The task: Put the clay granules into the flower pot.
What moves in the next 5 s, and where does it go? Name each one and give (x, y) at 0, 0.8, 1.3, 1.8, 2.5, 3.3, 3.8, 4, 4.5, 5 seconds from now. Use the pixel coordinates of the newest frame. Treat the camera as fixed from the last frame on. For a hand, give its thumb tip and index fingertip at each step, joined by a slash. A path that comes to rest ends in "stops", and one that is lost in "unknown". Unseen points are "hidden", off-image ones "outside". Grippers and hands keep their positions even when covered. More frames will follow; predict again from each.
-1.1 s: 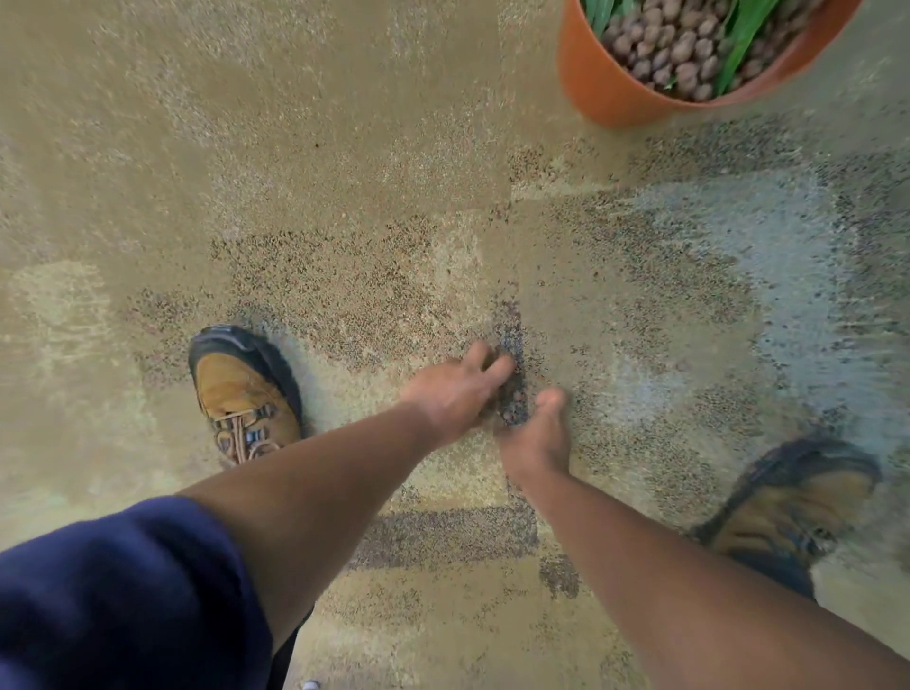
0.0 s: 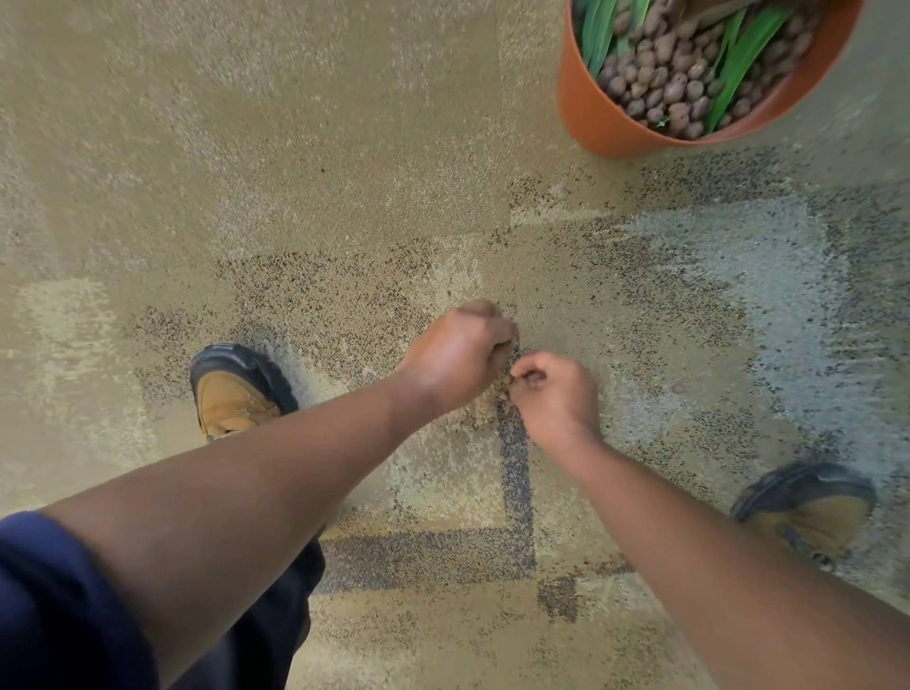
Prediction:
small bunch of brown clay granules: (530, 378) (728, 104) hidden hidden hidden hidden hidden hidden hidden hidden
small bunch of brown clay granules: hidden hidden (516, 409) (519, 401) (772, 130) hidden hidden hidden hidden hidden
left hand: (503, 331)/(509, 339) (643, 98)/(650, 66) (502, 435)/(521, 372) (521, 398)/(527, 391) (661, 99)/(659, 101) (500, 427)/(496, 404) (497, 498)/(487, 483) (498, 451)/(494, 447) (486, 336)/(485, 248) (483, 339)/(477, 228)
right hand: (519, 382)/(510, 371) (705, 103)/(695, 83) (515, 442)/(532, 389) (522, 402)/(510, 402) (727, 108)/(736, 74) (545, 386)/(541, 375) (509, 468)/(508, 471) (503, 423)/(493, 421) (543, 303)/(561, 238) (629, 275)/(678, 206)

